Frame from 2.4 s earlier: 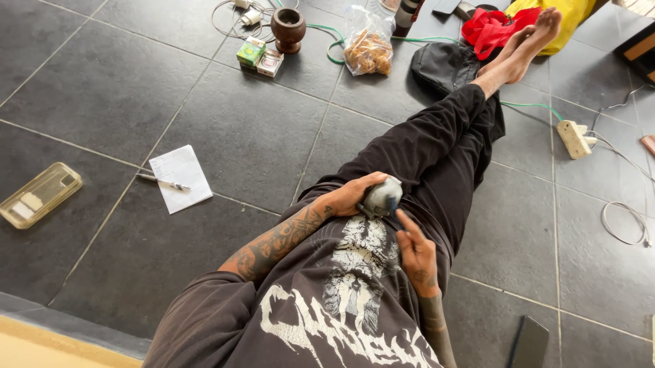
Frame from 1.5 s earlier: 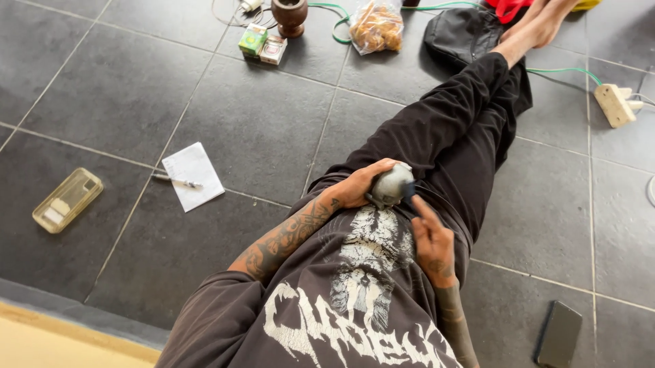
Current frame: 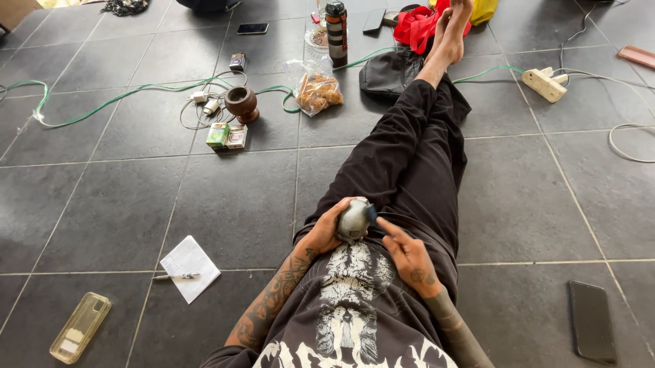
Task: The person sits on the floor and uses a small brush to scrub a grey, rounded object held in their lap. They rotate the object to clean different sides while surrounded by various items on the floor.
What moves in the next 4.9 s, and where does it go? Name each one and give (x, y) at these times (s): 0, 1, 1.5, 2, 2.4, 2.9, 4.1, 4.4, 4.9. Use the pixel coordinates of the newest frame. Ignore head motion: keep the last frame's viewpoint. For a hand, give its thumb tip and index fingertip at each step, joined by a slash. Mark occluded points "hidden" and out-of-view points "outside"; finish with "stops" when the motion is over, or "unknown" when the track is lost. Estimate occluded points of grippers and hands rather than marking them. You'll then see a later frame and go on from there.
small dark blue brush: (372, 217) (372, 207) (367, 204) (368, 209) (371, 205) (376, 202) (381, 206) (365, 215) (356, 226)
left hand: (349, 201)/(364, 197) (342, 199)/(359, 196) (342, 199)/(360, 199) (343, 201)/(359, 199) (345, 202)/(360, 200) (346, 204)/(361, 202) (335, 199)/(353, 195) stops
right hand: (388, 241)/(377, 221) (385, 225)/(376, 208) (381, 219)/(373, 205) (381, 224)/(373, 208) (384, 222)/(376, 206) (385, 220)/(380, 203) (392, 223)/(383, 208) (377, 235)/(367, 219) (372, 241)/(362, 225)

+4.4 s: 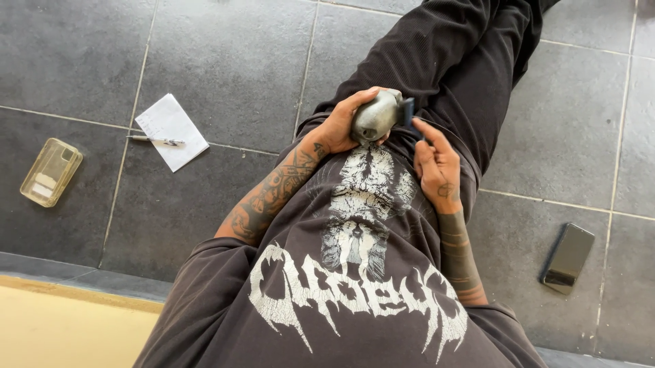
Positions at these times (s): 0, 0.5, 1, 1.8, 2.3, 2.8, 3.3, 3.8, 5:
small dark blue brush: (409, 117) (394, 129) (391, 132) (384, 138) (416, 106) (413, 115) (416, 115) (417, 113) (426, 108)
left hand: (376, 87)/(396, 88) (377, 88)/(396, 89) (381, 90)/(399, 92) (381, 88)/(399, 94) (390, 93)/(405, 97) (391, 92)/(406, 93) (391, 95)/(405, 97) stops
right hand: (418, 146)/(411, 123) (410, 152)/(403, 130) (411, 152)/(405, 129) (406, 151)/(399, 128) (426, 138)/(423, 114) (424, 139)/(420, 117) (424, 139)/(424, 116) (427, 138)/(428, 115) (428, 134)/(429, 113)

